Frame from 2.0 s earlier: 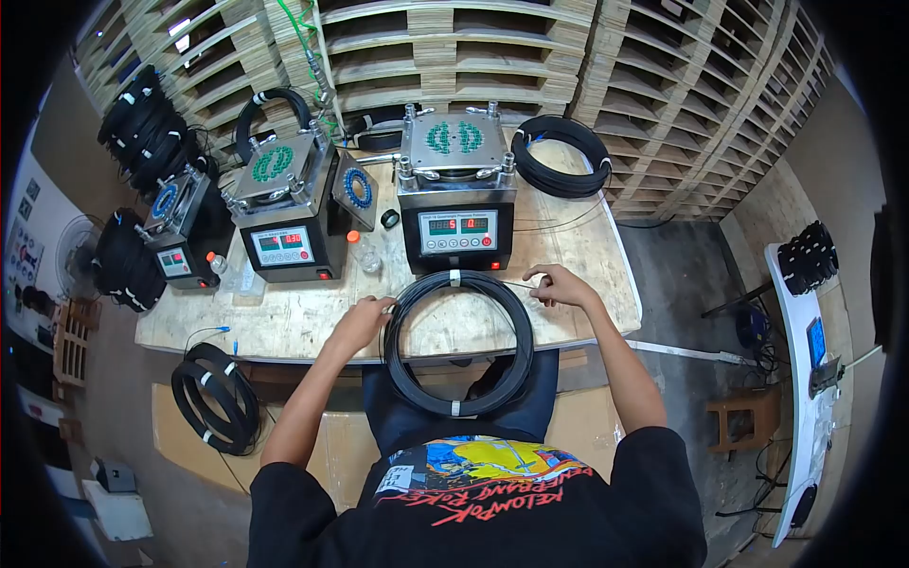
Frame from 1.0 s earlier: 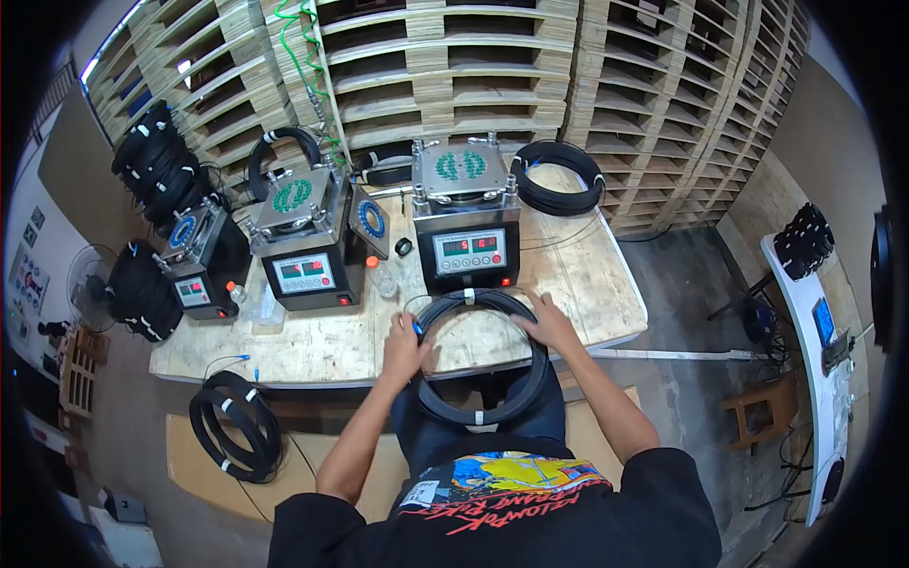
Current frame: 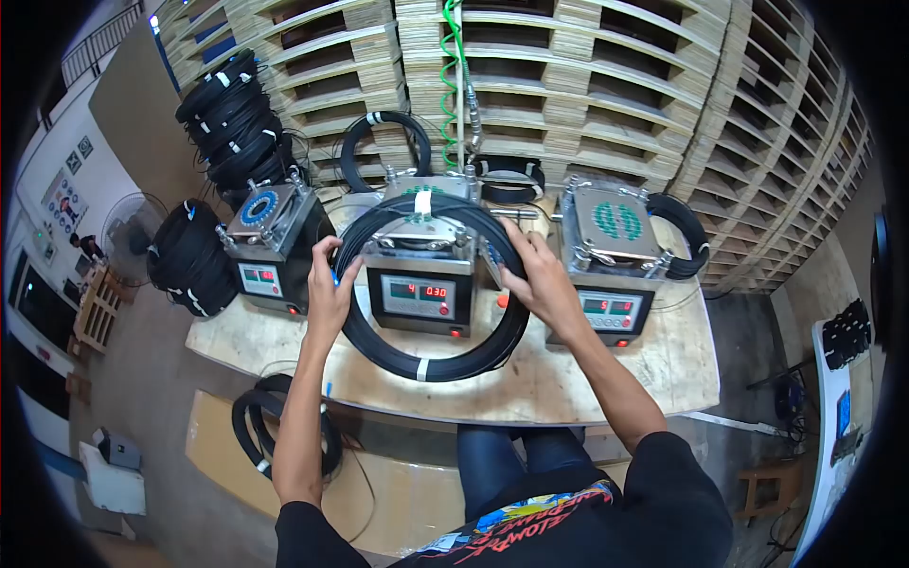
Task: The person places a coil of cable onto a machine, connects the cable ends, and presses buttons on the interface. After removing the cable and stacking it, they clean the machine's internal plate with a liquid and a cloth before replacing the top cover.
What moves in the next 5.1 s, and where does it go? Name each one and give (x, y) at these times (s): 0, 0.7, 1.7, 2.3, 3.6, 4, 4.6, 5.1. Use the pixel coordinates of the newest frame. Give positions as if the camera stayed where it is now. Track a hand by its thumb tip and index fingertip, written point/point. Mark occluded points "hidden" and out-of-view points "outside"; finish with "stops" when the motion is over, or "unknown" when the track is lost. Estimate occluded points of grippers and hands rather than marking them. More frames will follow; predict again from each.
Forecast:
black cable coil with white tape: (429, 287) (413, 247) (411, 263) (411, 258) (414, 261) stops
left hand: (358, 259)/(338, 243) (349, 245)/(348, 228) (349, 166)/(356, 157) (400, 166)/(410, 169) (416, 180)/(418, 178) (419, 186)/(421, 183) stops
right hand: (504, 271)/(508, 221) (487, 243)/(491, 219) (498, 169)/(495, 166) (433, 181)/(435, 179) (431, 193)/(441, 186) (451, 164)/(456, 156) (474, 165)/(469, 169) (477, 167)/(479, 158)

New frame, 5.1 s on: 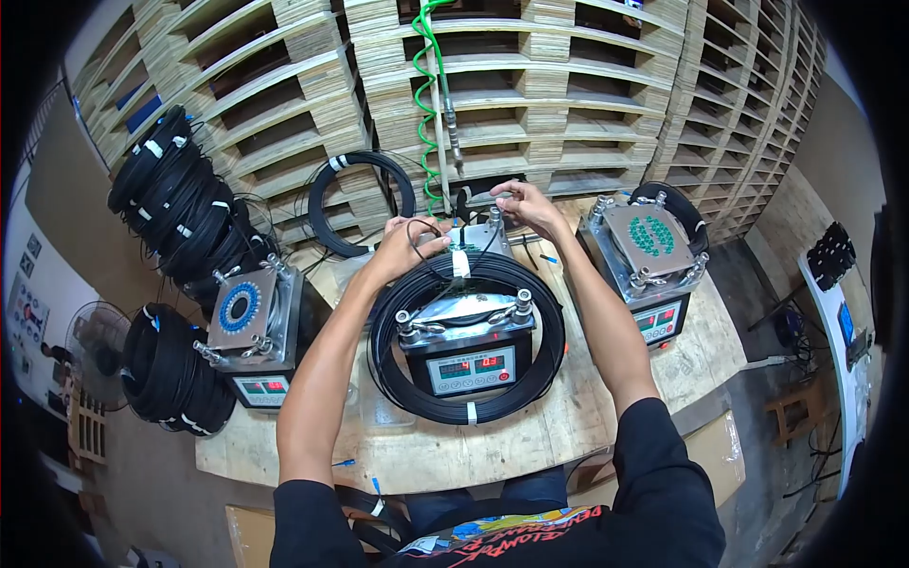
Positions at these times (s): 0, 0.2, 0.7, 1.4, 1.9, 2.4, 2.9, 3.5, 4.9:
left hand: (449, 246)/(442, 240) (447, 243)/(437, 242) (449, 248)/(443, 240) (410, 217)/(411, 225) (379, 213)/(387, 212) (385, 217)/(384, 210) (409, 346)/(394, 303) (384, 337)/(391, 328) (377, 333)/(373, 329)
right hand: (495, 205)/(490, 193) (483, 197)/(489, 204) (494, 202)/(485, 195) (513, 255)/(508, 239) (516, 258)/(512, 244) (518, 258)/(513, 248) (520, 260)/(515, 251) (521, 263)/(516, 257) (522, 273)/(516, 259)

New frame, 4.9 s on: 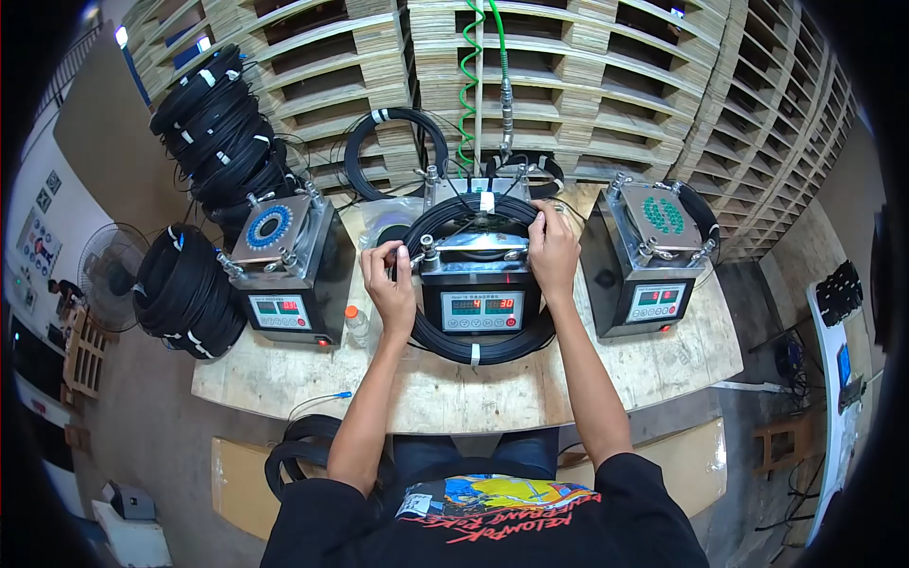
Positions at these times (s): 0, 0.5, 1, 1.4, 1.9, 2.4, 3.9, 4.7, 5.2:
left hand: (403, 251)/(398, 248) (410, 273)/(406, 260) (414, 274)/(415, 258) (412, 263)/(403, 241) (411, 249)/(407, 227) (412, 249)/(407, 227) (414, 251)/(406, 230) (410, 272)/(406, 261) (407, 168)/(409, 175)
right hand: (541, 217)/(537, 205) (539, 220)/(537, 205) (537, 223)/(538, 206) (518, 254)/(547, 217) (557, 261)/(570, 258) (560, 257)/(563, 244) (509, 322)/(504, 282) (553, 261)/(561, 260) (542, 163)/(539, 162)

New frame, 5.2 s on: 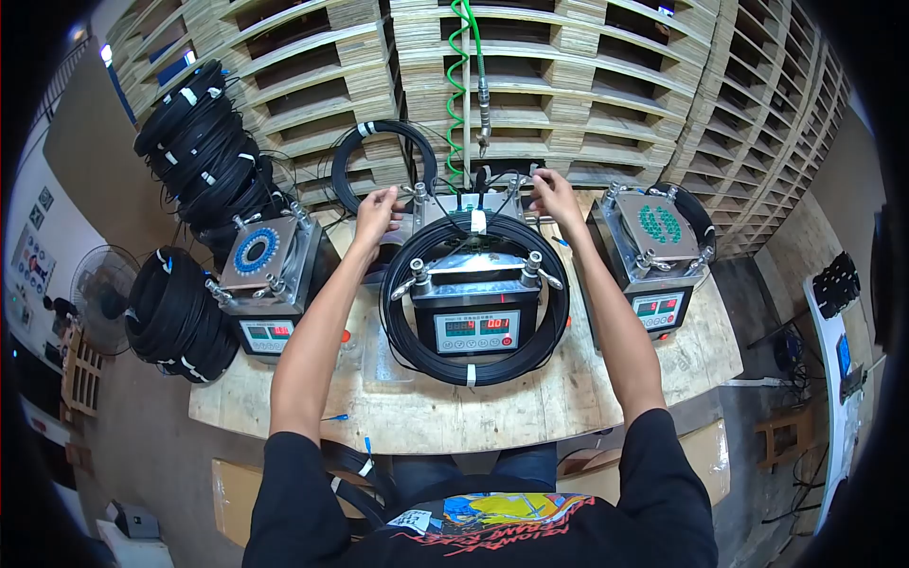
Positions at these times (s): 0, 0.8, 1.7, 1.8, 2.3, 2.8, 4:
bundle of black cable coils: (355, 486) (355, 486) (325, 507) (323, 510) (332, 499) (313, 505) (137, 287)
left hand: (394, 186)/(397, 192) (383, 222)/(383, 199) (282, 490)/(282, 492) (282, 488)/(281, 491) (295, 499)/(288, 483) (263, 507)/(274, 510) (110, 265)/(117, 292)
right hand: (533, 176)/(531, 174) (528, 179)/(530, 172) (339, 498)/(307, 467) (340, 494)/(307, 461) (349, 483)/(325, 443) (328, 481)/(303, 442) (147, 232)/(159, 229)

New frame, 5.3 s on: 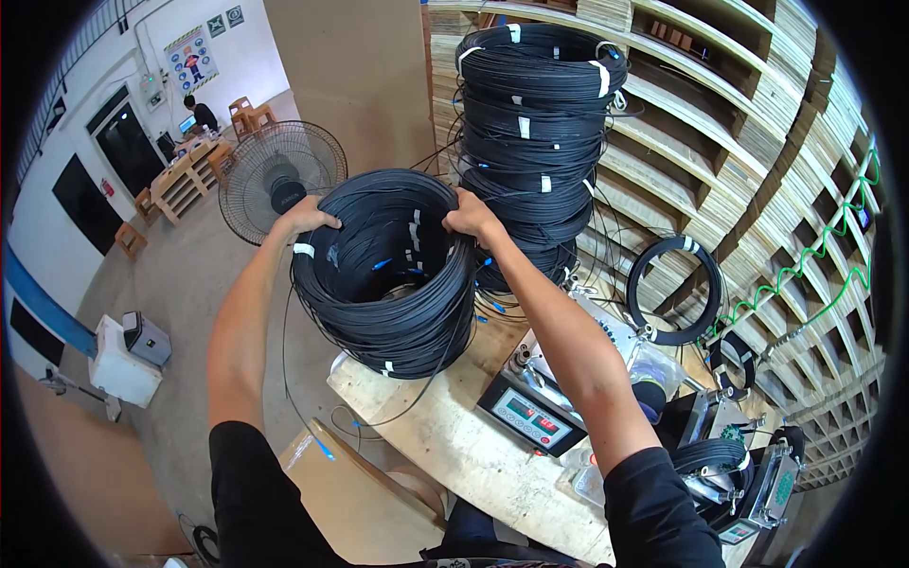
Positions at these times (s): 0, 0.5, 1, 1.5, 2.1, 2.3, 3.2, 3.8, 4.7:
left hand: (337, 228)/(336, 215) (402, 202)/(407, 180) (687, 437)/(686, 428) (689, 483)/(684, 474) (705, 428)/(690, 433) (720, 379)/(709, 376) (738, 424)/(724, 410) (730, 415)/(726, 398) (725, 421)/(727, 408)
right hand: (445, 222)/(445, 199) (502, 251)/(496, 221) (766, 450)/(761, 443) (735, 508)/(737, 507) (761, 460)/(753, 463) (766, 418)/(761, 417) (759, 439)/(756, 423) stops

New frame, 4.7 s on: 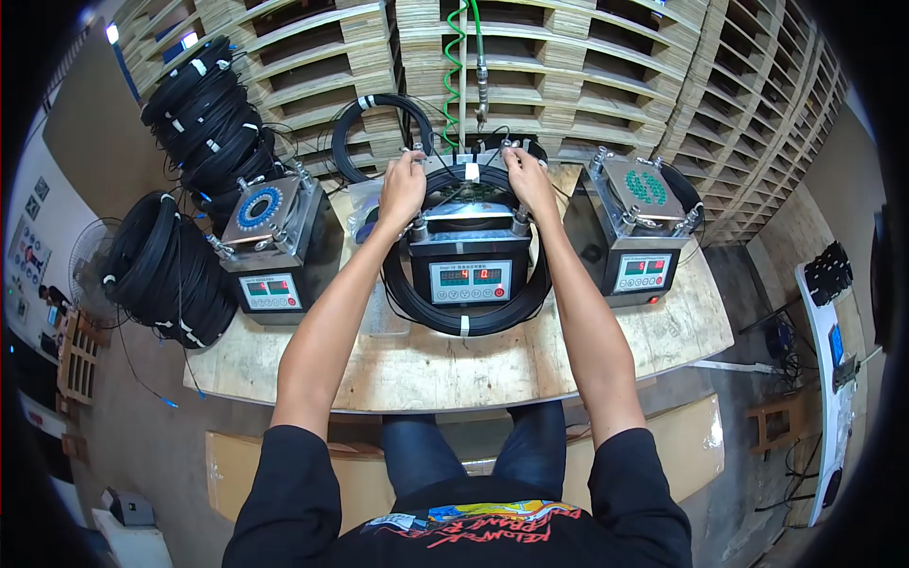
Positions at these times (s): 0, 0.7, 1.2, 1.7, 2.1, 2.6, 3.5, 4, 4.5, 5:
left hand: (415, 163)/(420, 157) (416, 162)/(419, 156) (412, 168)/(413, 149) (415, 167)/(417, 144) (419, 144)/(413, 144) (430, 154)/(422, 137) (420, 153)/(418, 141) (420, 155)/(418, 148) stops
right hand: (505, 150)/(510, 151) (508, 151)/(510, 151) (509, 152)/(508, 146) (510, 155)/(506, 143) (507, 162)/(496, 145) (495, 146)/(500, 137) (512, 153)/(511, 128) (512, 149)/(514, 129) stops

